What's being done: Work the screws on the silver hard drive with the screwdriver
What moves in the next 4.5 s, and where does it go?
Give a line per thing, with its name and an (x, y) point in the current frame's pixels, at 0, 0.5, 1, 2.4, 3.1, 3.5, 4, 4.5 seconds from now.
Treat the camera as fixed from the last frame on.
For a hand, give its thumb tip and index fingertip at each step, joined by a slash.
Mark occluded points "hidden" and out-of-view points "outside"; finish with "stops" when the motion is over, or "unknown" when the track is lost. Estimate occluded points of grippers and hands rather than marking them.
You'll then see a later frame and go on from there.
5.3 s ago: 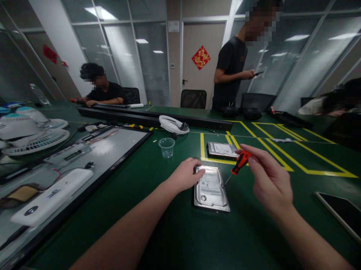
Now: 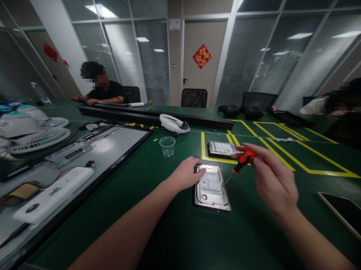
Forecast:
right hand: (254, 157)/(244, 145) (240, 160)/(245, 148) (247, 158)/(243, 148) (240, 160)/(244, 148) (242, 158)/(248, 149) (243, 159)/(244, 148) (251, 157)/(245, 147) (242, 158)/(248, 151)

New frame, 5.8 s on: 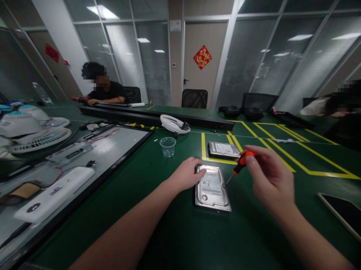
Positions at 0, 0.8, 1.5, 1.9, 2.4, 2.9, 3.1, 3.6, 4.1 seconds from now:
right hand: (247, 159)/(245, 147) (243, 160)/(245, 151) (246, 159)/(243, 147) (241, 161)/(245, 150) (240, 161)/(245, 150) (249, 158)/(244, 145) (244, 160)/(243, 146) (239, 162)/(246, 150) (250, 157)/(245, 149)

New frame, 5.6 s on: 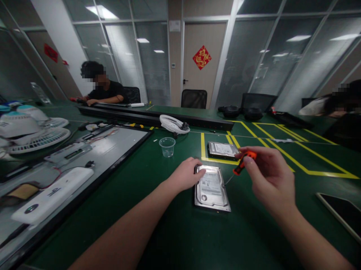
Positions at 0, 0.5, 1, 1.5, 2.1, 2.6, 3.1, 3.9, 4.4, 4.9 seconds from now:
right hand: (244, 159)/(246, 150) (250, 158)/(245, 149) (245, 160)/(249, 153) (252, 157)/(243, 148) (251, 158)/(245, 148) (240, 160)/(249, 151) (252, 157)/(244, 147) (240, 161)/(249, 151) (245, 160)/(245, 149) (246, 160)/(245, 148)

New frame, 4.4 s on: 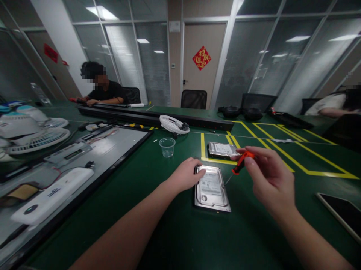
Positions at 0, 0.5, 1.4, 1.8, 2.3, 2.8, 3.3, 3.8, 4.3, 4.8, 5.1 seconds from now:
right hand: (245, 160)/(245, 149) (247, 160)/(245, 149) (253, 159)/(249, 153) (245, 161)/(242, 149) (250, 159)/(245, 149) (240, 162)/(247, 153) (248, 159)/(247, 150) (251, 159)/(244, 148) (243, 160)/(244, 149) (251, 159)/(245, 148) (240, 161)/(246, 149)

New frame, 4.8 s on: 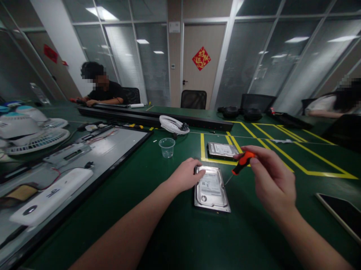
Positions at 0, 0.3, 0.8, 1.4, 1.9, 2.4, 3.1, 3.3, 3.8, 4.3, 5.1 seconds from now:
right hand: (251, 159)/(245, 148) (240, 161)/(245, 149) (250, 159)/(244, 147) (239, 162)/(246, 149) (241, 161)/(245, 149) (247, 160)/(245, 148) (240, 162)/(244, 150) (239, 162)/(244, 151) (243, 160)/(244, 149) (245, 161)/(244, 148) (236, 163)/(241, 148)

